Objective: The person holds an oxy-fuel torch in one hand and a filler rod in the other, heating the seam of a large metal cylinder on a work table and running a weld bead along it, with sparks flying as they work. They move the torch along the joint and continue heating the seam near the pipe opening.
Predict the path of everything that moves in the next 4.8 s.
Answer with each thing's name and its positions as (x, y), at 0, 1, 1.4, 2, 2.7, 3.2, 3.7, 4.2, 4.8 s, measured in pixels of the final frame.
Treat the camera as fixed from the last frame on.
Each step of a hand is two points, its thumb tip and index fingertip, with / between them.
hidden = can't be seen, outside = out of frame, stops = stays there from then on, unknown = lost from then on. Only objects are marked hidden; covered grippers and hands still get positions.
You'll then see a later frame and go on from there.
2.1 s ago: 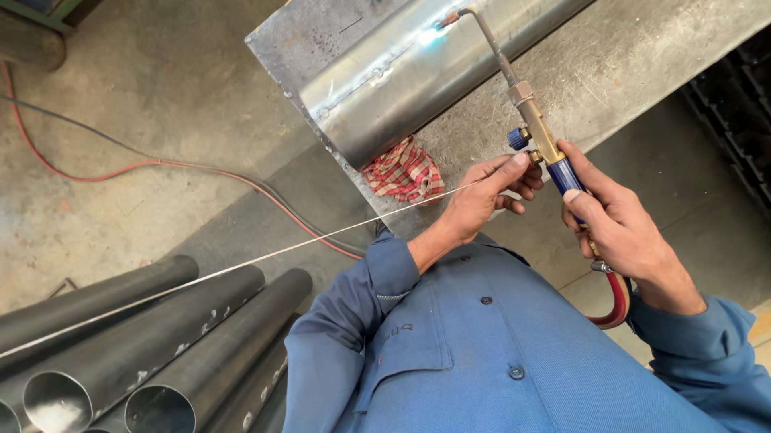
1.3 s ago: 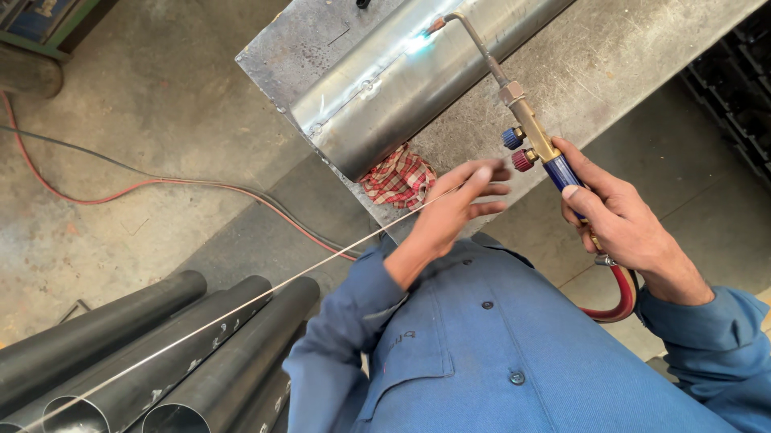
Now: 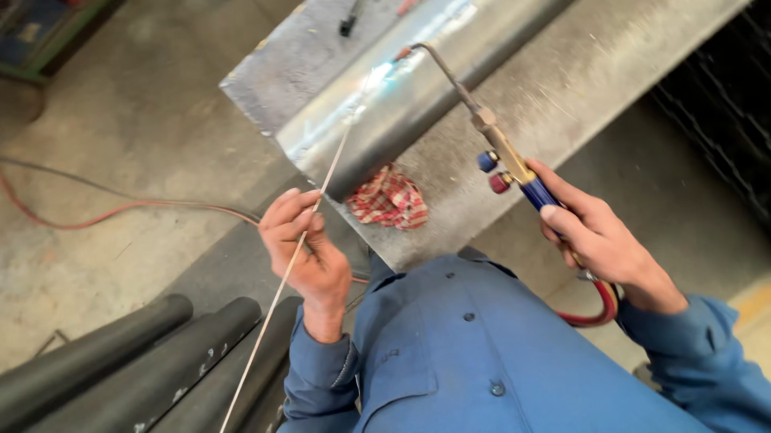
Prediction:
thin metal filler rod: (287, 274) (293, 260) stops

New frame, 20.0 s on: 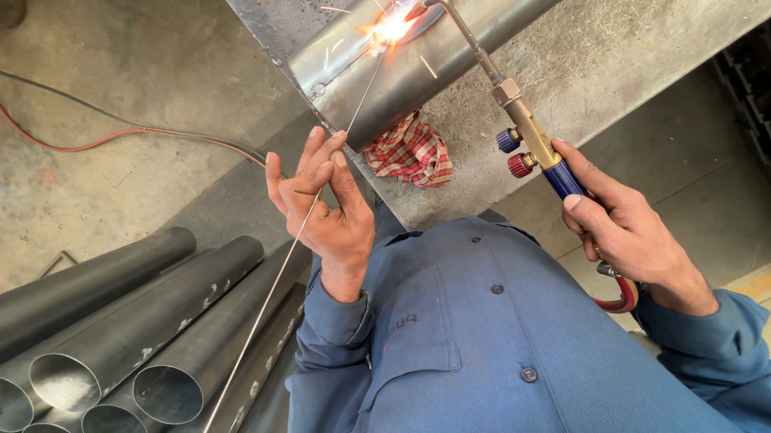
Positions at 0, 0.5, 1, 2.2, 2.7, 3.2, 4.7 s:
left hand: (336, 154)/(326, 173) (337, 155)/(326, 172) (335, 152)/(327, 170) (328, 169)/(315, 178) (332, 163)/(321, 180) stops

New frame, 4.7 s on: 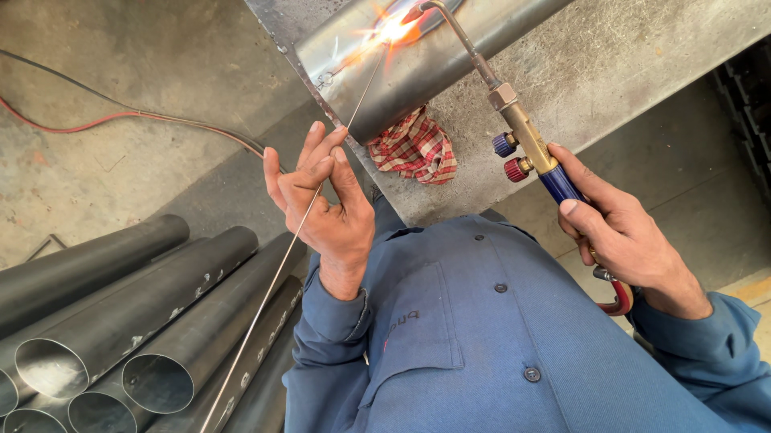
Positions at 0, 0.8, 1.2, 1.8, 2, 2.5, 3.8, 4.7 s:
left hand: (336, 152)/(326, 168) (326, 165)/(310, 176) (332, 161)/(318, 177) (331, 159)/(320, 176) (330, 158)/(319, 175) (334, 157)/(324, 173) (327, 161)/(311, 172) (340, 155)/(329, 171)

